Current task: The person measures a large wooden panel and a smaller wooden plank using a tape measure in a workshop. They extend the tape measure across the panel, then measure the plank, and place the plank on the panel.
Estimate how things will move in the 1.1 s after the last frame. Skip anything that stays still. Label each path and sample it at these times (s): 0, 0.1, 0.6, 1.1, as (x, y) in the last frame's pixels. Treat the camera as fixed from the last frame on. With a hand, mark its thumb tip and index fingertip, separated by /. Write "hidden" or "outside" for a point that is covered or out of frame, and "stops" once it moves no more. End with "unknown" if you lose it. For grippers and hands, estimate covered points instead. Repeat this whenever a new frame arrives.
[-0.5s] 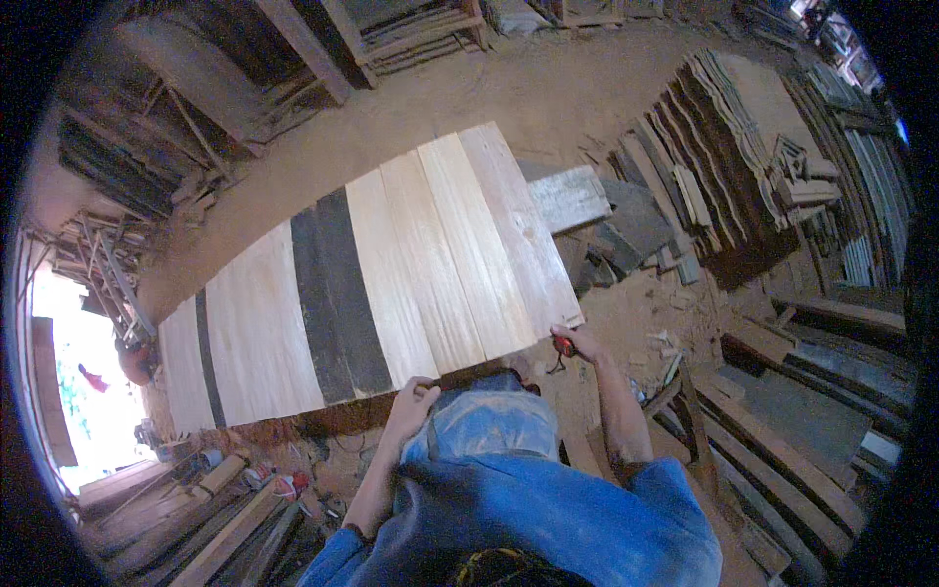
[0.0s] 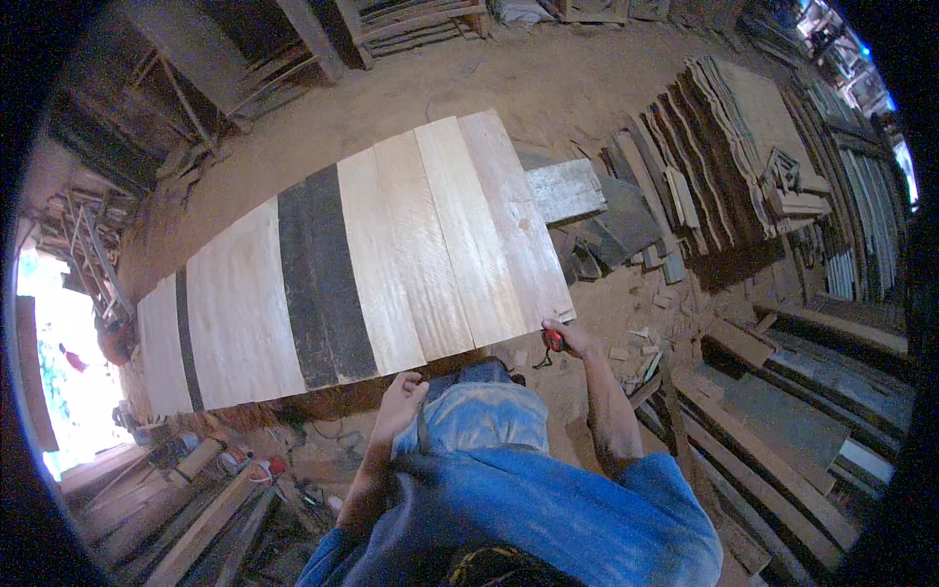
red and black tape measure: (553, 339) (553, 338) (555, 387) (469, 385)
left hand: (427, 385)/(418, 377) (429, 387)/(421, 381) (443, 382)/(435, 371) (458, 383)/(455, 376)
right hand: (541, 322)/(544, 328) (541, 323)/(543, 330) (549, 370)/(541, 372) (456, 410)/(455, 363)

